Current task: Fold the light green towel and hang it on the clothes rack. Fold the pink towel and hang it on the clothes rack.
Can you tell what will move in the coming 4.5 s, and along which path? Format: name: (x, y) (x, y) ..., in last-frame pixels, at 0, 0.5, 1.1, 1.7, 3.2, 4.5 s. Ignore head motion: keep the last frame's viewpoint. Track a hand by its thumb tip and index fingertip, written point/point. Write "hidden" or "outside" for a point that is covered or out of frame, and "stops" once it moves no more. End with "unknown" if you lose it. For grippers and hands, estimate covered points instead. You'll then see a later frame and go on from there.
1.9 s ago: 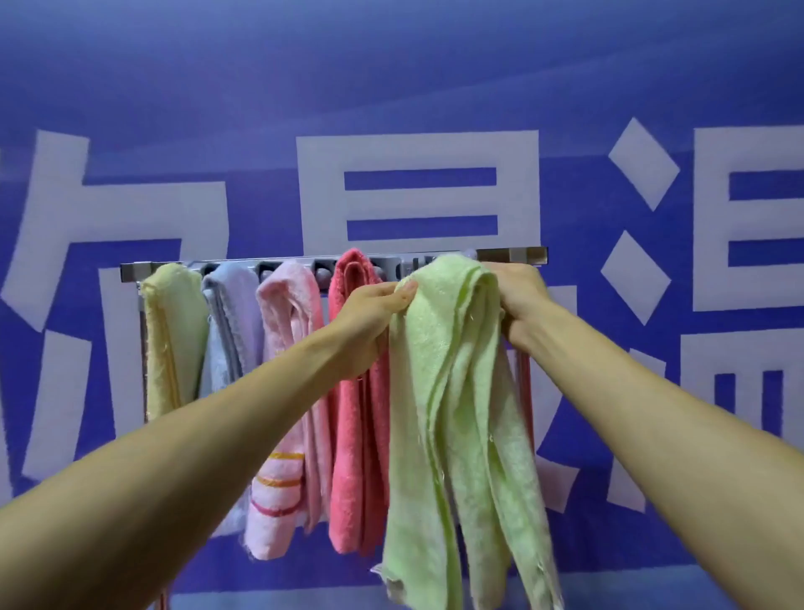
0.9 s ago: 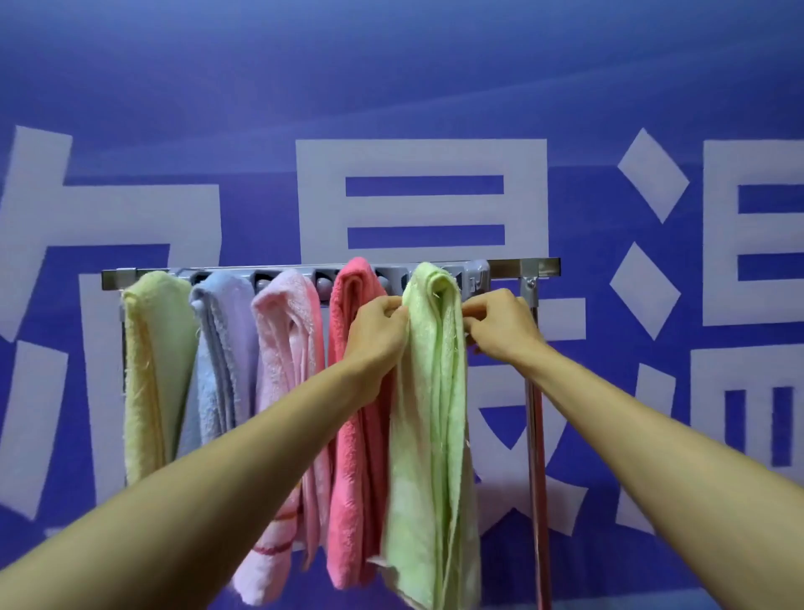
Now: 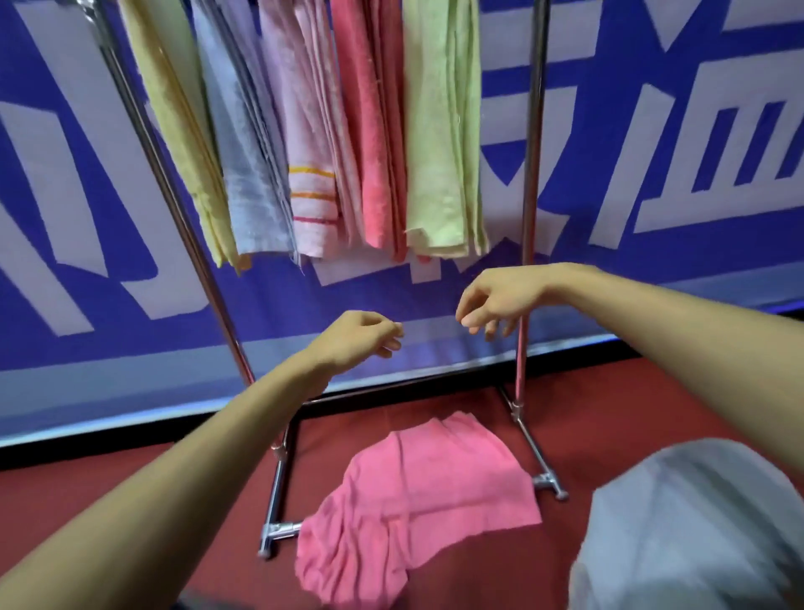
bright pink towel: (415, 501) (415, 501) (409, 486) (410, 507) (403, 483) (402, 463)
left hand: (394, 328)/(403, 339) (380, 470)/(388, 476) (448, 491)/(457, 489) (423, 447)/(436, 446) (414, 396)/(424, 385) (395, 403)/(383, 418)
right hand: (465, 322)/(463, 324) (472, 460)/(468, 467) (523, 498)/(533, 501) (462, 444)/(462, 436) (413, 358)/(408, 349) (480, 301)/(472, 295)

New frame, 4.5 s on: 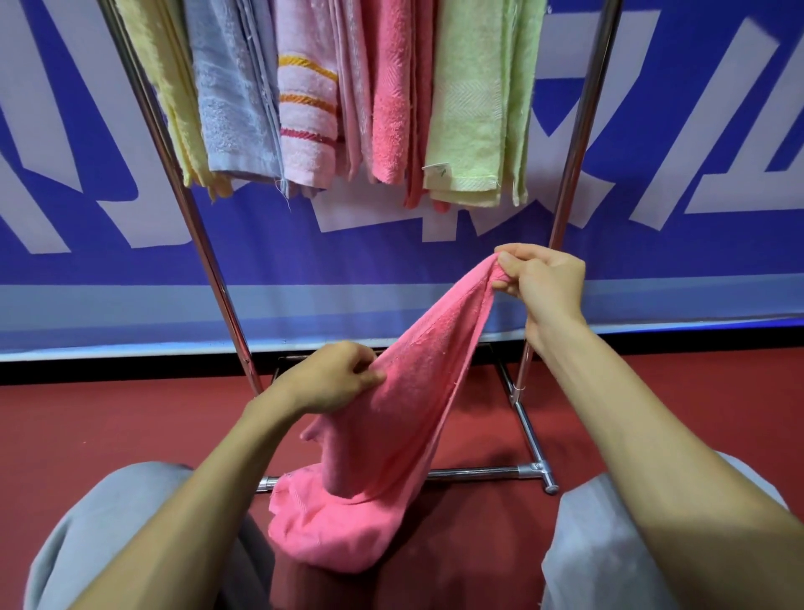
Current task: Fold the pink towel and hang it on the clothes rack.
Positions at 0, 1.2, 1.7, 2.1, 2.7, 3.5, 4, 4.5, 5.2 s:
bright pink towel: (383, 440) (368, 473) (366, 472) (388, 465) (380, 467) (379, 468) (365, 462) (362, 456) (373, 386)
left hand: (383, 371)/(368, 386) (338, 336)/(350, 329) (332, 326)/(336, 327) (373, 323)/(352, 372) (353, 320)/(334, 343) (353, 331)/(342, 324) (333, 310)/(329, 308) (334, 315)/(330, 318) (278, 67)/(289, 85)
right hand: (502, 262)/(494, 253) (366, 387)/(399, 354) (406, 326)/(404, 329) (441, 296)/(435, 298) (448, 336)/(445, 335) (449, 339)/(457, 330) (438, 315)/(440, 309) (452, 298)/(445, 300) (486, 49)/(469, 45)

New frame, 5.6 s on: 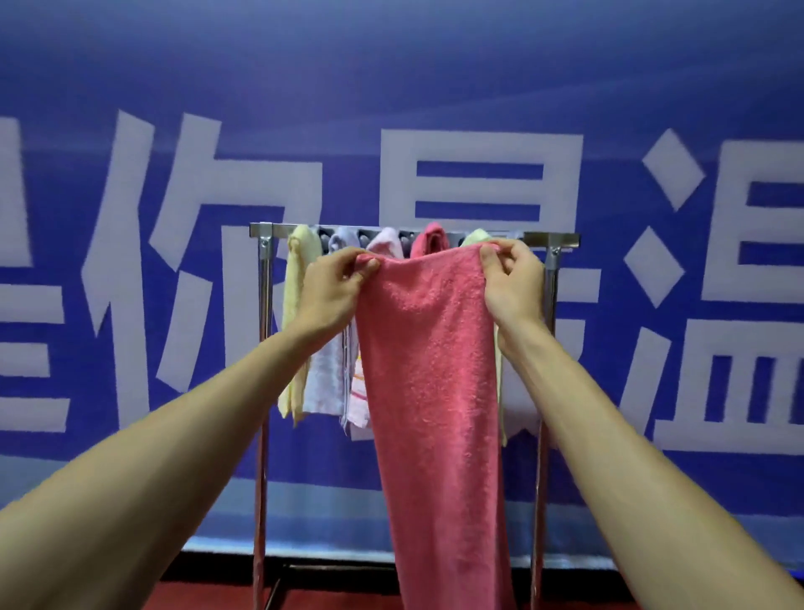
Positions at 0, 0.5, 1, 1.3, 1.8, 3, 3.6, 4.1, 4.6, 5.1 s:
bright pink towel: (437, 478) (421, 468) (399, 520) (404, 555) outside outside outside outside outside (422, 515)
left hand: (374, 258)/(379, 265) (369, 245)/(378, 250) (357, 309)/(363, 309) (366, 360)/(370, 368) (368, 493)/(368, 511) (397, 547)/(398, 545) (382, 545)/(401, 539) (421, 568)/(414, 522) (422, 515)/(422, 519) (423, 325)/(428, 334)
right hand: (484, 246)/(476, 245) (493, 236)/(481, 235) (464, 307)/(457, 304) (464, 360)/(459, 362) (449, 494)/(447, 505) (398, 540)/(399, 542) (404, 550)/(407, 540) (438, 529)/(425, 531) (450, 503)/(439, 500) (453, 322)/(443, 322)

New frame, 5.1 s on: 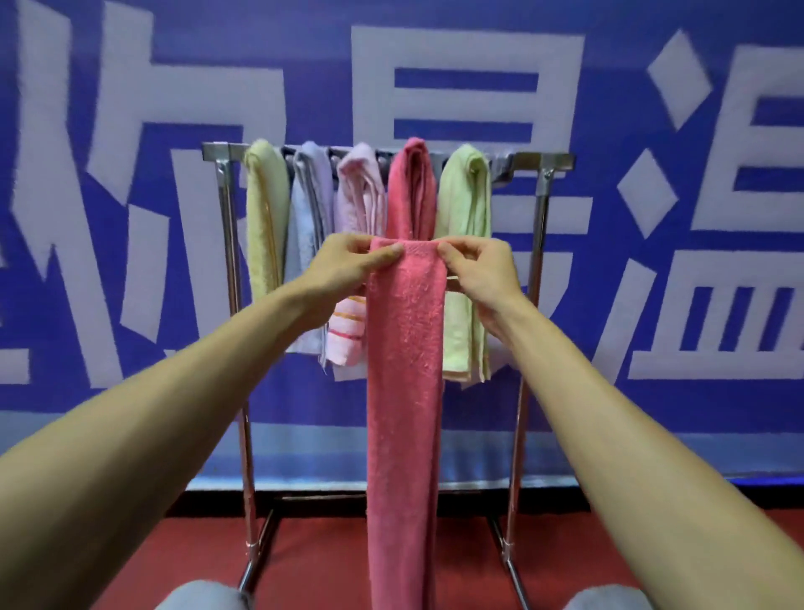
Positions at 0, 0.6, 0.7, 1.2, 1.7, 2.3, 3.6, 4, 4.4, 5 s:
bright pink towel: (404, 447) (426, 405) (427, 400) (431, 399) (437, 420) (434, 404) (472, 361) (486, 321) (518, 284) (533, 271)
left hand: (403, 248)/(409, 259) (412, 136)/(417, 166) (416, 137)/(417, 165) (397, 156)/(399, 151) (346, 245)/(355, 226) (387, 292)/(403, 348) (505, 269)/(499, 296) (499, 225)/(492, 246) (489, 276)/(510, 286) (523, 215)/(539, 219)
right hand: (437, 246)/(426, 246) (462, 143)/(449, 136) (467, 148)/(460, 142) (448, 273)/(436, 283) (450, 334)/(438, 328) (456, 262)/(455, 252) (533, 280)/(532, 298) (509, 241)/(468, 273) (545, 207)/(531, 226) (560, 219)/(537, 230)

